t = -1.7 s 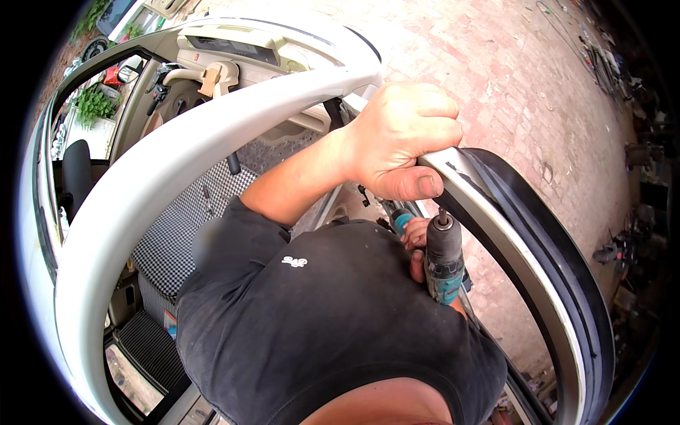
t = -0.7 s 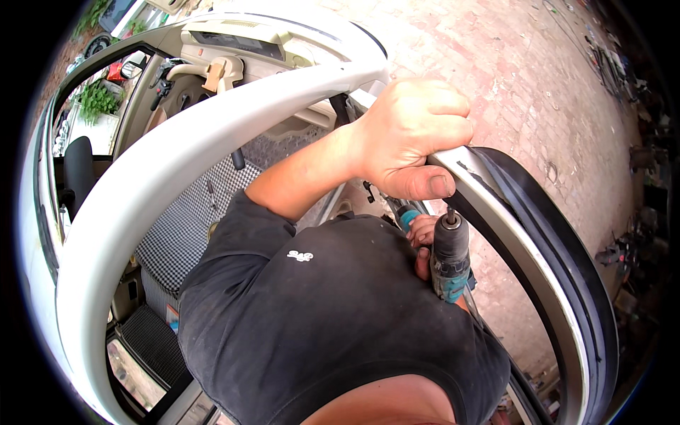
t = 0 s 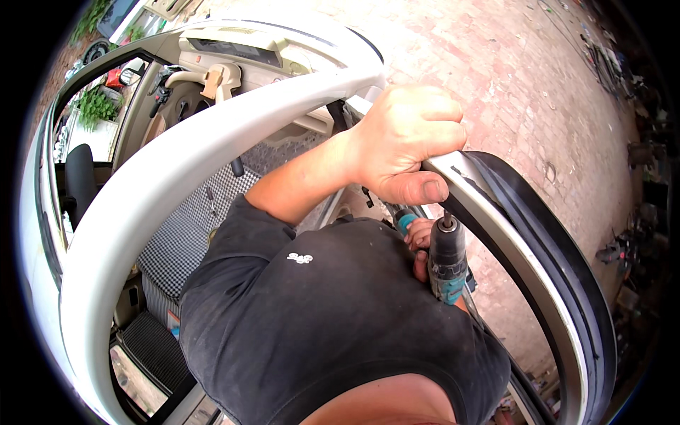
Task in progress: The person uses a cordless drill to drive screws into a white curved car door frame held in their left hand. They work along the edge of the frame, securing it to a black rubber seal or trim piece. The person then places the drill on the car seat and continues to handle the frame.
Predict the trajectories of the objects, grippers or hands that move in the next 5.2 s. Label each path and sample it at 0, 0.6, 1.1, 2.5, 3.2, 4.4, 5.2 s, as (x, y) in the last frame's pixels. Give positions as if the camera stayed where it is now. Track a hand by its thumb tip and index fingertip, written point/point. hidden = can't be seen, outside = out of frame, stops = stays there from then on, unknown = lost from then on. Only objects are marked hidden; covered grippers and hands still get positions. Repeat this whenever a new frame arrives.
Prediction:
teal cordless drill: (447, 262) (446, 260) (447, 260) (446, 257) (443, 258) (448, 231) (437, 254)
white car door with black rubber seal: (525, 252) (526, 252) (529, 254) (534, 251) (529, 255) (490, 366) (469, 344)
left hand: (441, 202)/(440, 144) (446, 200)/(441, 144) (445, 194)/(441, 141) (448, 189)/(442, 140) (443, 193)/(441, 144) (459, 154)/(448, 131) (456, 168)/(457, 110)
right hand: (421, 244)/(426, 240) (414, 246)/(419, 244) (416, 244)/(421, 241) (415, 241)/(419, 235) (413, 241)/(417, 238) (419, 220)/(424, 208) (417, 252)/(422, 241)

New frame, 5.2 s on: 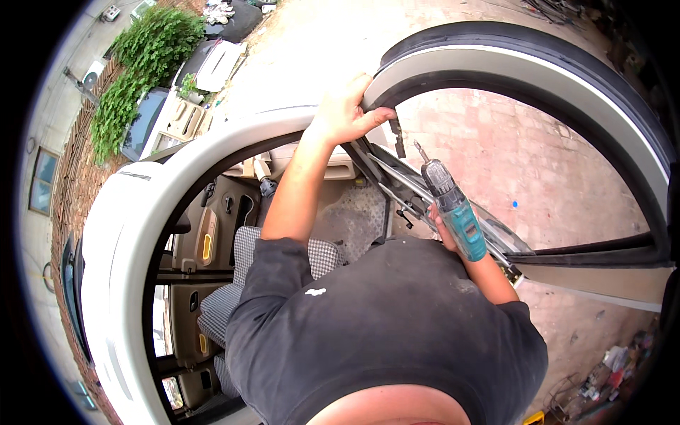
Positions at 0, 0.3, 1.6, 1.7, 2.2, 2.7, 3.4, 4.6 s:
teal cordless drill: (454, 210) (457, 210) (497, 218) (500, 213) (487, 213) (500, 221) (508, 268) (501, 273)
white car door with black rubber seal: (515, 260) (507, 264) (512, 271) (491, 271) (508, 284) (501, 274) (518, 249) (532, 262)
left hand: (397, 116)/(380, 87) (399, 116)/(381, 80) (417, 61)/(391, 38) (412, 66)/(385, 41) (440, 63)/(427, 4) (547, 93)/(509, 30) (504, 254)/(505, 238) (552, 266)/(556, 247)
right hand: (436, 217)/(435, 205) (437, 218)/(438, 207) (479, 226)/(479, 228) (482, 223)/(482, 223) (473, 226)/(473, 221) (482, 230)/(484, 225) (489, 271)/(499, 253) (491, 288)/(495, 276)

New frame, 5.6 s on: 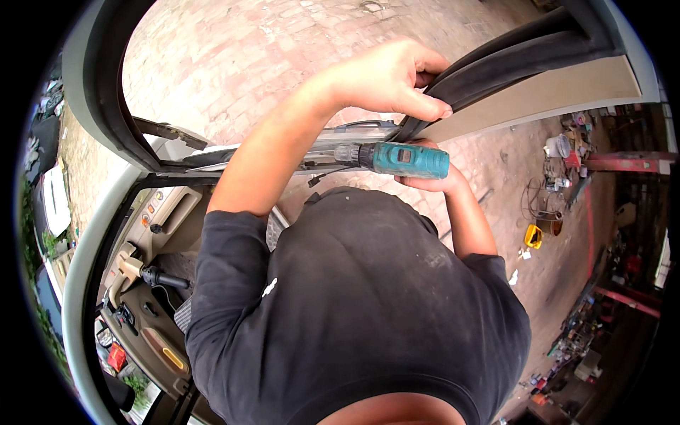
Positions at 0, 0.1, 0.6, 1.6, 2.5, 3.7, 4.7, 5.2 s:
teal cordless drill: (396, 159) (396, 160) (407, 160) (405, 156) (407, 160) (408, 146) (307, 154) (302, 155)
white car door with black rubber seal: (414, 132) (417, 135) (438, 132) (392, 139) (392, 139) (392, 139) (392, 139) (366, 126)
small metal screw: hidden hidden hidden (295, 120) (305, 130) (313, 113) (375, 48) (400, 89)
left hand: (447, 112)/(449, 97) (428, 117)/(437, 91) (446, 123)/(429, 109) (295, 117)/(297, 101) (293, 129)/(301, 120) (304, 114)/(320, 111) (320, 172)/(307, 139) (313, 176)/(311, 142)
right hand: (398, 179)/(393, 166) (398, 179)/(394, 166) (398, 172)/(393, 158) (398, 178)/(394, 162) (396, 186)/(384, 159) (387, 173)/(378, 149) (347, 171)/(322, 139) (427, 113)/(489, 119)

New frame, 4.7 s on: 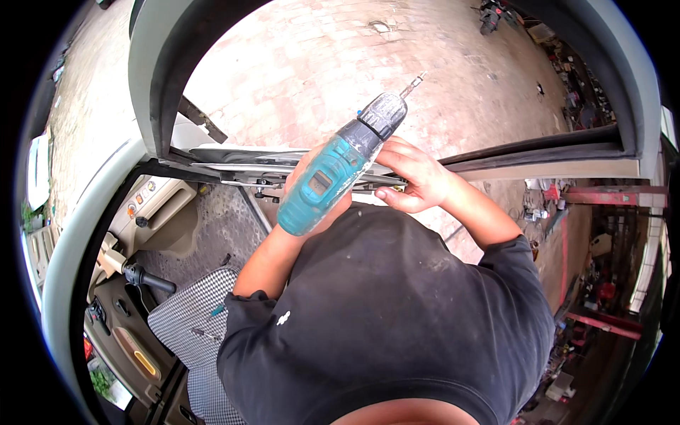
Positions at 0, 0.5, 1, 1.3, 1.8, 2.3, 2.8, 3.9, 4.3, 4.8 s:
teal cordless drill: (338, 167) (334, 167) (349, 167) (361, 162) (377, 171) (380, 175) (390, 177) (372, 142) (374, 144) (379, 146)
white car door with black rubber seal: (452, 167) (424, 160) (440, 164) (473, 158) (487, 158) (472, 152) (492, 157) (469, 159) (476, 161) (482, 160)
small metal screw: (422, 76) (439, 119) (459, 150) (461, 151) hidden hidden hidden hidden hidden hidden
left hand: (347, 187)/(340, 152) (343, 190)/(346, 156) (350, 193)/(362, 163) (358, 190)/(368, 167) (367, 201)/(385, 164) (375, 201)/(392, 169) (383, 209)/(403, 168) (371, 174)/(384, 164) stops
right hand: (381, 190)/(366, 155) (454, 144)/(514, 158) (459, 152)/(525, 166) (461, 156)/(525, 167) (470, 162)/(529, 166) (468, 163)/(529, 168) (464, 161)/(529, 171) (541, 165)/(529, 138) (548, 168)/(525, 140) (549, 169)/(530, 140)

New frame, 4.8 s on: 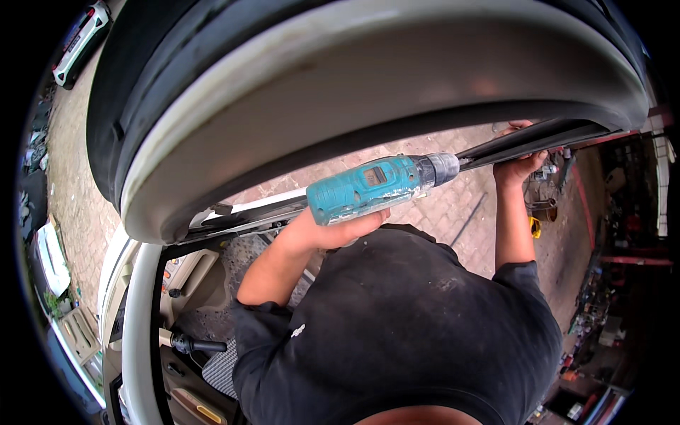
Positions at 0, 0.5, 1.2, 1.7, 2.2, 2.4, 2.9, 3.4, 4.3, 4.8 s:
teal cordless drill: (377, 186) (363, 214) (357, 213) (351, 214) (368, 205) (374, 201) (378, 188) (376, 194) (388, 179) (374, 174)
white car door with black rubber seal: (478, 155) (446, 148) (448, 146) (449, 144) (452, 158) (463, 146) (474, 152) (468, 143) (480, 152) (456, 151)
left hand: (379, 217)/(391, 204) (376, 218)/(388, 203) (373, 209)/(386, 195) (385, 208)/(393, 191) (377, 220)/(385, 195) (377, 221)/(389, 197) (381, 214)/(390, 194) (381, 210)/(391, 195) (394, 206)/(399, 189) (377, 200)/(387, 179)

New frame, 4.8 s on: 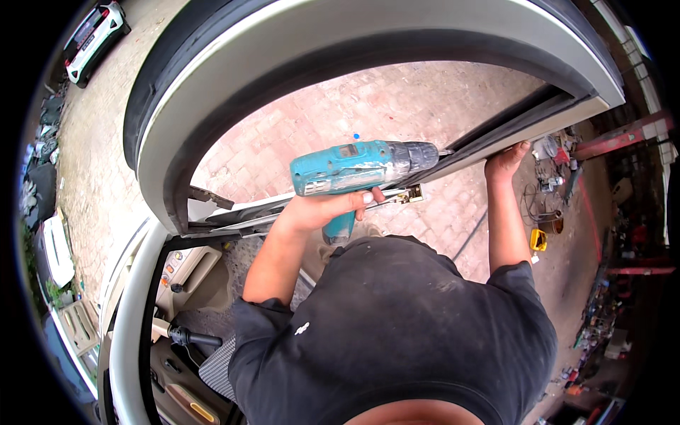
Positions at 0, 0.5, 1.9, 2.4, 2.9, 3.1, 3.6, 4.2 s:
teal cordless drill: (359, 170) (347, 217) (298, 313) (265, 335) (279, 341) stops
white car door with black rubber seal: (452, 157) (434, 180) (376, 204) (370, 198) (366, 186) (368, 189) (374, 198) (378, 203)
left hand: (365, 197)/(376, 179) (338, 232)/(357, 212) (307, 303)/(302, 310) (276, 334)/(264, 344) (284, 313)/(270, 325) (303, 283)/(291, 288) (348, 258)/(344, 258) (330, 291)/(324, 294)
right hand: (530, 142)/(517, 120) (454, 129)/(558, 128) (446, 119)/(511, 109) (467, 111)/(514, 111) (463, 92)/(505, 93) (458, 104)/(501, 100) (455, 119)/(499, 103) (447, 120)/(500, 104)

